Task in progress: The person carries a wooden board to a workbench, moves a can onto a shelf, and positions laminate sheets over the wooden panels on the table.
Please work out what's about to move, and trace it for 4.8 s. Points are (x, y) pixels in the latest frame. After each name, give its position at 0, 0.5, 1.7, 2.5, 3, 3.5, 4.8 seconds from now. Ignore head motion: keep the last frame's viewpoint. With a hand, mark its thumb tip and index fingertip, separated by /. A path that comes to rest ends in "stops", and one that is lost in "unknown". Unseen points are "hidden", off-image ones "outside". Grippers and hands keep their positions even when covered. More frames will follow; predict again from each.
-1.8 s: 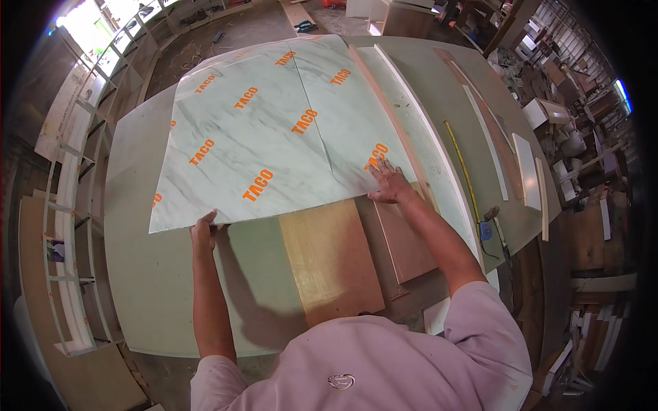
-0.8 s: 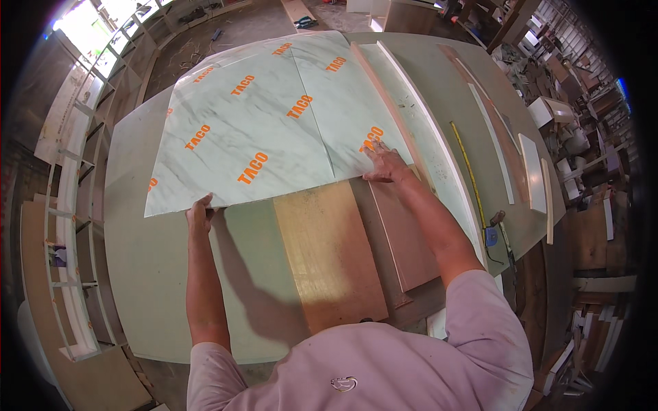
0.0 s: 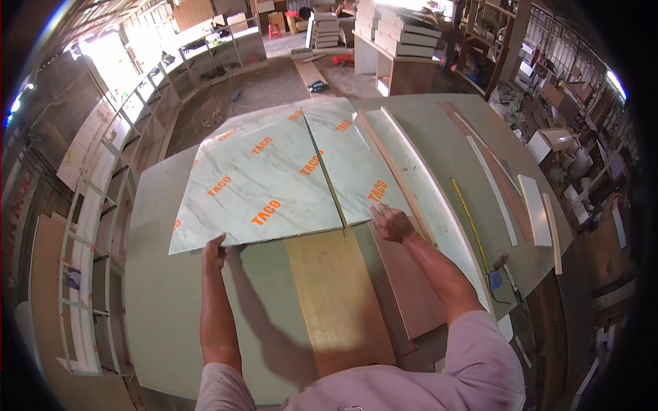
wide marble-pattern TACO laminate sheet: (255, 170) (246, 171) (229, 299) (206, 338) stops
narrow marble-pattern TACO laminate strip: (344, 149) (381, 105) (617, 256) (608, 320) hidden hidden (559, 219)
left hand: (222, 232)/(222, 233) (193, 250)/(190, 247) outside (557, 398)/(547, 381) (596, 331)/(592, 325) (599, 309)/(596, 307) outside
right hand: (378, 221)/(374, 206) (426, 125)/(424, 115) unknown

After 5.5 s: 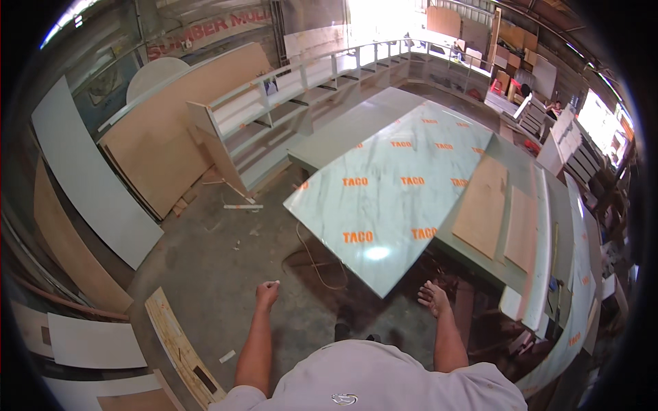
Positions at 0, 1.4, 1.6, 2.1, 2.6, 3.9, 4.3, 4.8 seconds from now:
wide marble-pattern TACO laminate sheet: (396, 175) (416, 173) (407, 182) (387, 218) (397, 206) (416, 186) (408, 198) (389, 207)
left hand: (277, 282)/(277, 287) (321, 176)/(318, 179) (307, 190)/(304, 193) (252, 261)/(248, 264) (299, 202)/(296, 209) (323, 154)/(333, 163) (295, 173)/(301, 188) (274, 233)/(273, 245)
right hand: (428, 283)/(424, 286) (427, 255)/(426, 258) (413, 273)/(411, 276) (353, 348)/(352, 352) (404, 297)/(403, 303) (464, 248)/(456, 262) (441, 286)/(430, 304) (395, 332)/(391, 345)

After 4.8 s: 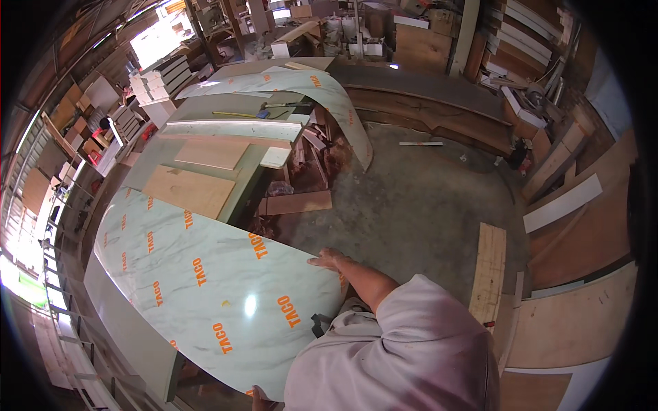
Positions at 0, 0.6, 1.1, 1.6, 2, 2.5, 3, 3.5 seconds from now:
wide marble-pattern TACO laminate sheet: (200, 288) (232, 298) (277, 281) (313, 286) (348, 292) (347, 286) (336, 267) (335, 237)
left hand: (255, 387)/(265, 386) (259, 395)/(268, 393) (324, 382)/(333, 377) (377, 389)/(379, 379) (401, 378)/(403, 374) (429, 368)/(435, 369) (435, 354)/(437, 357) (439, 336)/(441, 337)
right hand: (309, 263)/(321, 262) (328, 249)/(332, 258) (355, 234)/(362, 237) (406, 226)/(410, 231) (399, 222)/(407, 219) (403, 214)/(401, 222) (342, 201)/(345, 199) (379, 180)/(382, 177)

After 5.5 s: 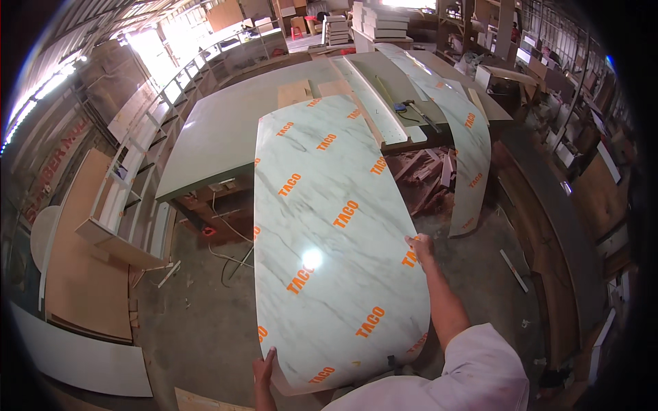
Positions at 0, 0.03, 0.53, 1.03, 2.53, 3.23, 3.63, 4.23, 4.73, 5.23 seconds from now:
wide marble-pattern TACO laminate sheet: (331, 226) (331, 225) (327, 218) (324, 212) (308, 189) (309, 185) (309, 182) (307, 178) (304, 176) (303, 170)
left hand: (275, 354)/(272, 365) (275, 349)/(273, 361) (283, 342)/(280, 353) (279, 343)/(272, 357) (271, 340)/(268, 349) (271, 353)/(267, 359) (264, 347)/(259, 354) (266, 342)/(267, 352) (260, 331)/(259, 344) (255, 313)/(253, 324)
right hand: (407, 238)/(414, 245) (408, 237)/(415, 245) (412, 238)/(419, 247) (364, 188)/(371, 174) (318, 148)/(327, 140) (317, 139)/(324, 133) (318, 140)/(323, 131) (319, 137)/(324, 129) (319, 135)/(324, 127) (318, 131)/(322, 124)

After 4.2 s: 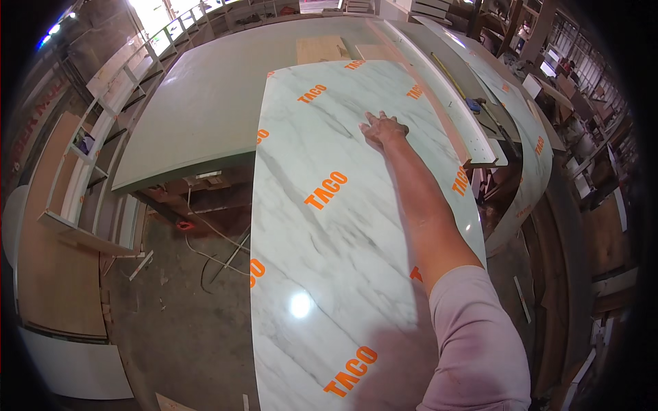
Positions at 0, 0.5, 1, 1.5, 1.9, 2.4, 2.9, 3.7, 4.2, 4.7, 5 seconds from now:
wide marble-pattern TACO laminate sheet: (358, 211) (353, 205) (353, 194) (355, 186) (353, 181) (356, 169) (359, 161) (356, 120) (353, 110) stops
left hand: outside outside outside outside outside (262, 373)/(258, 371) (256, 299)/(256, 322) (263, 192)/(262, 210) (268, 158)/(268, 175) (291, 291)/(288, 304) (291, 304)/(284, 311)
right hand: (365, 126)/(371, 113) (364, 122)/(370, 110) (362, 115)/(368, 105) (361, 112)/(366, 102) (361, 111)/(366, 100) (369, 118)/(373, 106) (379, 132)/(382, 119) (376, 124)/(379, 111) (374, 129)/(378, 115) (374, 129)/(378, 116) (373, 124)/(376, 111)

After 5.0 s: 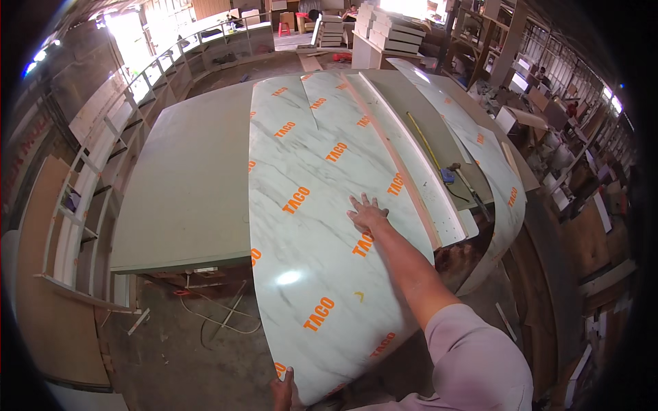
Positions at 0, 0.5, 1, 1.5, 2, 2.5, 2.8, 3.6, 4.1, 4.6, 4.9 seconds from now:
wide marble-pattern TACO laminate sheet: (331, 195) (328, 181) (329, 181) (329, 179) (327, 179) (326, 173) (327, 180) (324, 184) (328, 177) (328, 177) (323, 169)
left hand: (291, 369)/(285, 372) (271, 319)/(268, 330) (260, 259)/(254, 273) (273, 302)/(270, 306) (275, 323)/(272, 337) (263, 259)/(258, 278) (265, 274)/(261, 286) (270, 307)/(262, 322) (260, 259)/(247, 274) (271, 320)/(270, 327) (268, 304)/(267, 309)

